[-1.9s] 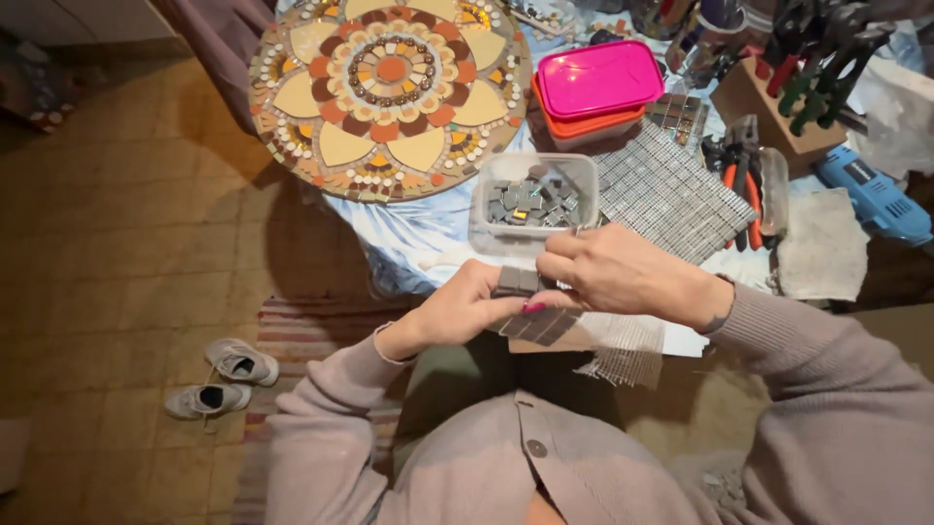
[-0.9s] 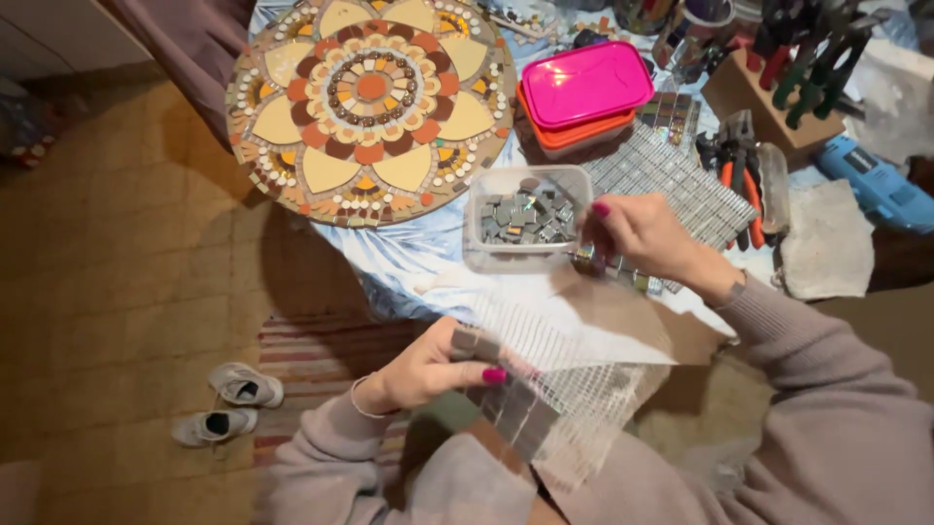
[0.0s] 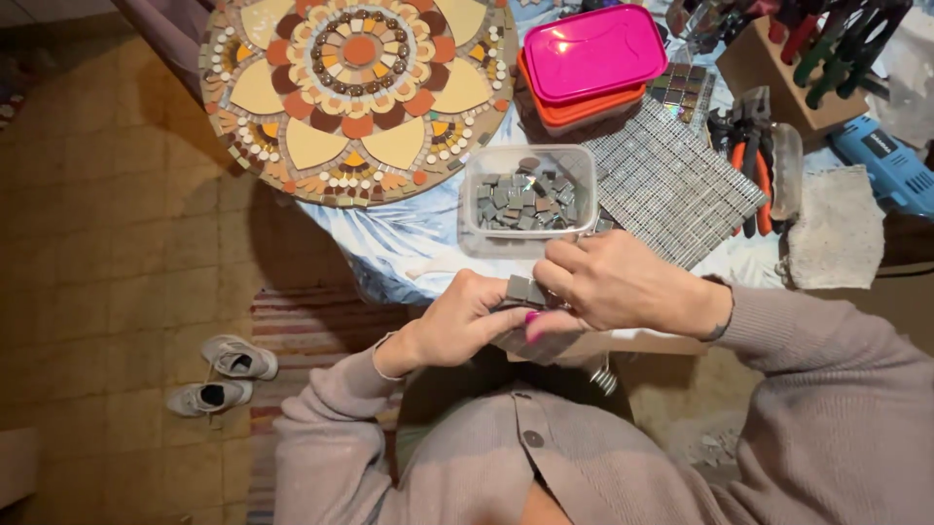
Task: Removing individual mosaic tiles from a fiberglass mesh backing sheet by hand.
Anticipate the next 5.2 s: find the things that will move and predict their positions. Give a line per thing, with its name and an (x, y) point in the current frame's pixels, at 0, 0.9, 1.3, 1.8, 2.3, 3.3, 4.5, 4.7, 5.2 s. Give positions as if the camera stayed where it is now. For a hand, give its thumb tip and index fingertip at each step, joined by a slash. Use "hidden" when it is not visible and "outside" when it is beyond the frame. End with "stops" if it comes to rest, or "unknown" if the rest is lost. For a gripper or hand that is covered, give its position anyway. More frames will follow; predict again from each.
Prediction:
mesh sheet with grey mosaic tiles: (552, 324) (595, 363) (561, 370) (576, 336) (578, 366) (596, 378) (563, 389) (558, 394) (534, 374)
small grey square tile: hidden hidden hidden hidden hidden hidden (554, 295) (559, 293) (574, 278)
left hand: (531, 313)/(530, 324) (547, 349)/(535, 362) (487, 352)/(504, 348) (546, 312)/(541, 332) (551, 324)/(538, 340) (549, 370)/(558, 375) (561, 344)/(574, 349) (553, 346)/(582, 332) (512, 328)/(535, 314)
right hand: (527, 329)/(558, 278) (551, 288)/(587, 327) (569, 250)/(594, 296) (564, 202)/(567, 154) (541, 303)/(545, 303) (546, 279)/(568, 295) (556, 278)/(608, 287) (557, 285)/(609, 303) (577, 256)/(621, 281)

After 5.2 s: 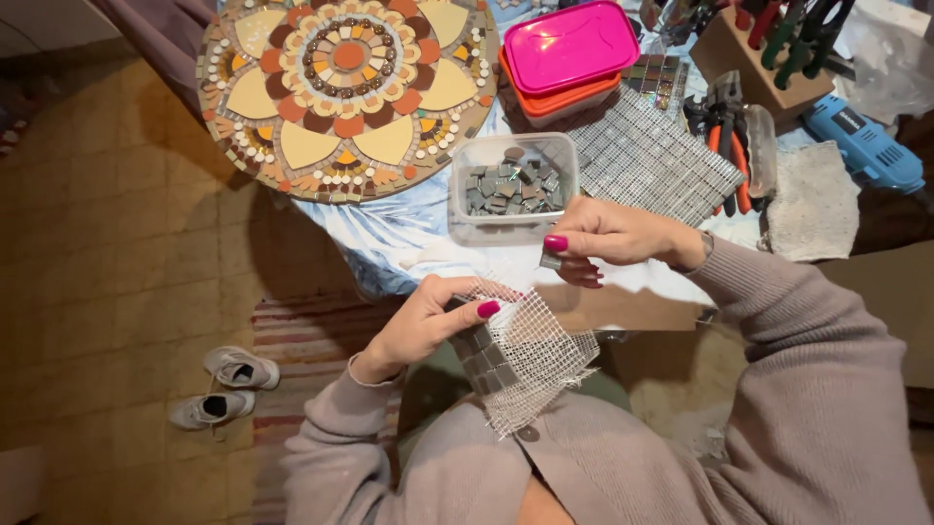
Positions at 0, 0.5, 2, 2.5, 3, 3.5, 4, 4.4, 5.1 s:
mesh sheet with grey mosaic tiles: (518, 350) (525, 305) (517, 330) (500, 337) (519, 369) (502, 364) (514, 405) (507, 433) (469, 281)
small grey square tile: (552, 258) (533, 161) hidden hidden hidden hidden hidden hidden hidden
left hand: (495, 307)/(517, 295) (506, 309)/(511, 286) (486, 340)/(512, 324) (488, 384)/(514, 378) (494, 406)/(512, 392) (491, 413)/(523, 392) (528, 464)/(540, 453) (526, 477)/(539, 477) (469, 242)/(477, 244)
right hand: (552, 236)/(596, 260) (538, 154)/(560, 168) (536, 296)/(550, 273) (518, 367)/(540, 340) (530, 380)/(551, 377) (525, 403)/(548, 372) (549, 458)/(564, 433) (557, 444)/(563, 443) (478, 212)/(509, 252)

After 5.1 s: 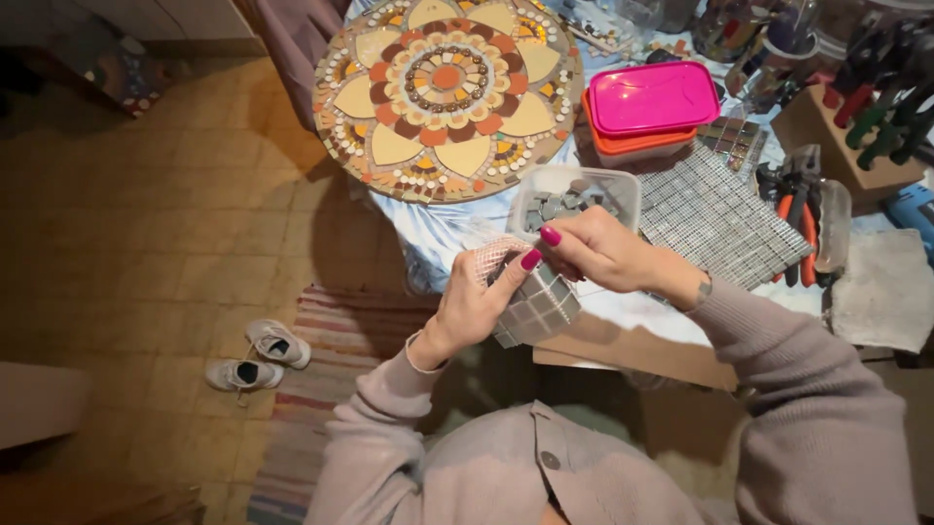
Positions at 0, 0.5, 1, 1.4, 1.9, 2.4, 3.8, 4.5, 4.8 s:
mesh sheet with grey mosaic tiles: (528, 295) (536, 298) (520, 300) (538, 258) (541, 257) (538, 253) (526, 207) (523, 225) (526, 218)
clear plastic tub of loose tiles: (575, 206) (575, 206) (575, 206) (575, 206) (575, 206) (575, 206) (583, 204) (597, 212) (607, 212)
left hand: (536, 257)/(541, 262) (535, 251)/(538, 281) (500, 254)/(511, 277) (520, 252)/(528, 257) (537, 285)/(550, 285) (527, 265)/(537, 282) (523, 239)/(535, 227) (476, 234)/(508, 199) (491, 224)/(528, 193)
right hand: (548, 232)/(570, 275) (554, 236)/(562, 270) (599, 187)/(591, 235) (602, 213)/(597, 182) (544, 282)/(561, 288) (541, 267)/(542, 265) (579, 188)/(582, 189) (587, 251)/(597, 259) (590, 256)/(610, 218)

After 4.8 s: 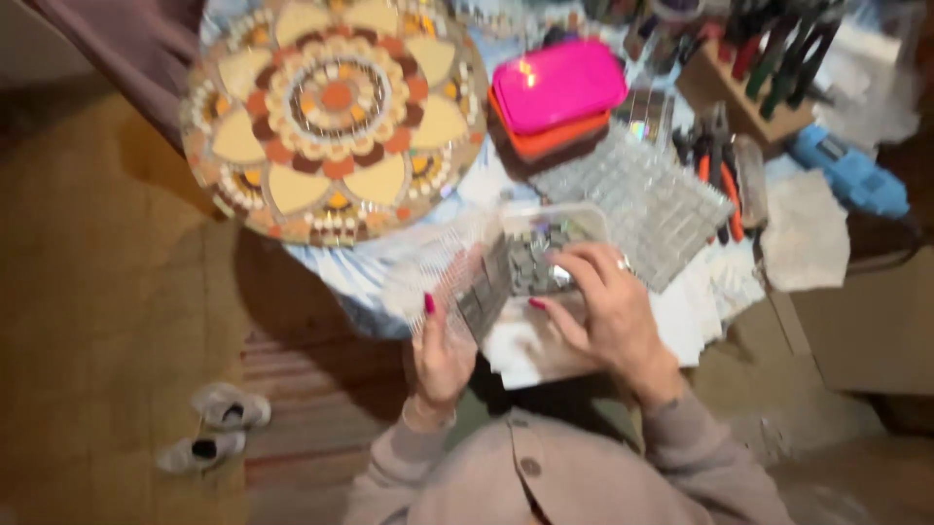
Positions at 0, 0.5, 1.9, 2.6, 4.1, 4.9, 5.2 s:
mesh sheet with grey mosaic tiles: (464, 280) (494, 292) (472, 290) (465, 352) (505, 445) (530, 478) (521, 448)
left hand: (428, 297)/(461, 250) (460, 310)/(492, 293) (427, 303)/(462, 262) (442, 353)/(452, 331) (540, 398)/(518, 402) (535, 420)/(517, 427) (526, 389)/(527, 412)
right hand: (538, 301)/(550, 259) (530, 288)/(526, 285) (572, 253)/(570, 236) (596, 264)/(557, 294) (529, 364)/(551, 368) (554, 356)/(576, 396) (556, 345)/(581, 389)

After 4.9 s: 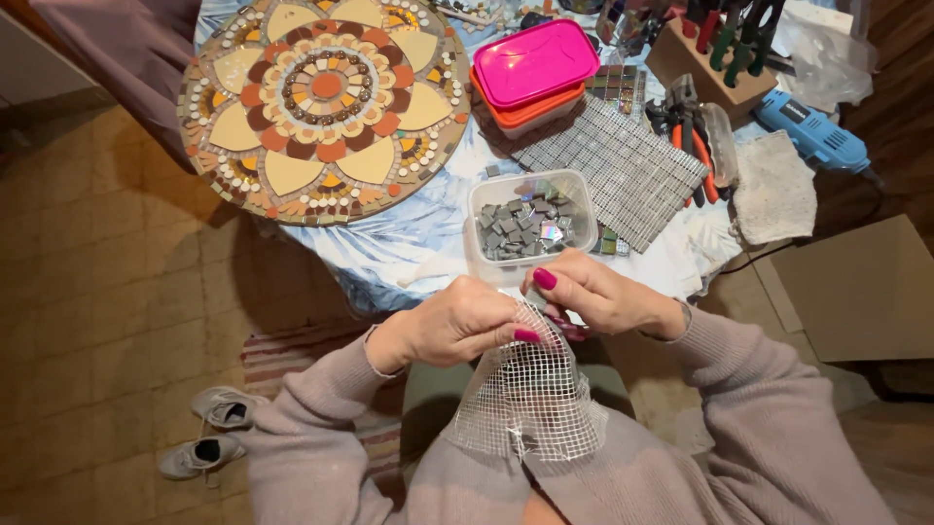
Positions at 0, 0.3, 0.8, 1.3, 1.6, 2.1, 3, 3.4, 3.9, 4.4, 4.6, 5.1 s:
mesh sheet with grey mosaic tiles: (525, 386) (516, 363) (472, 333) (490, 331) (486, 328) (505, 284) (464, 366) (491, 379) (475, 370) (488, 365) (492, 367) (489, 345)
left hand: (527, 329)/(511, 344) (517, 308)/(520, 333) (454, 283)/(460, 311) (464, 294)/(474, 314) (465, 280)/(498, 262) (453, 304)/(475, 268) (493, 336)/(473, 341) (499, 345)/(494, 362) (466, 327)/(466, 348) (479, 312)/(480, 332) (480, 315)/(481, 335) (493, 305)/(506, 307)
right hand: (542, 273)/(565, 315) (543, 263)/(569, 307) (564, 250)/(604, 289) (558, 250)/(568, 287) (547, 219)/(540, 201) (539, 230)/(527, 213) (500, 315)/(521, 294) (528, 301)/(547, 324) (542, 266)/(572, 291) (558, 218)/(581, 259) (555, 221)/(550, 268) (516, 306)/(534, 278)

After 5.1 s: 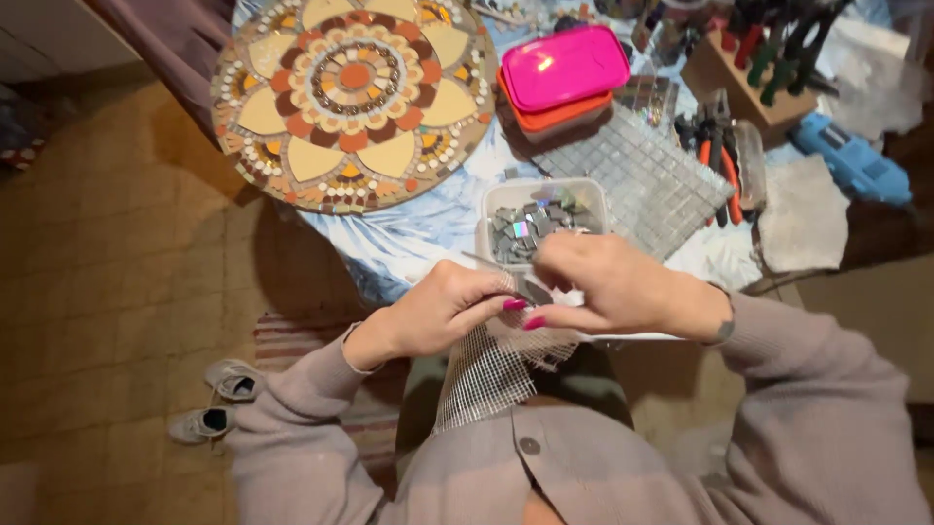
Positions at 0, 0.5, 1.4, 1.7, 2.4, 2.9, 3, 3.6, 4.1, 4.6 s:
mesh sheet with grey mosaic tiles: (499, 343) (529, 353) (529, 356) (530, 353) (509, 320) (505, 297) (509, 298) (514, 274) (526, 292) (518, 296)
left hand: (507, 303)/(519, 306) (511, 340)/(539, 333) (524, 313)/(527, 323) (525, 308)/(526, 319) (525, 268)/(517, 285) (476, 250)/(478, 286) (470, 253)/(472, 288) (530, 339)/(510, 294) (487, 298)/(528, 285) (525, 331)/(541, 309)
right hand: (530, 306)/(550, 279) (551, 264)/(563, 304) (542, 318)/(571, 320) (546, 300)/(567, 313) (536, 268)/(554, 266) (586, 238)/(572, 258) (608, 205)/(577, 213) (565, 266)/(559, 250) (560, 269)/(552, 259) (532, 325)/(576, 312)

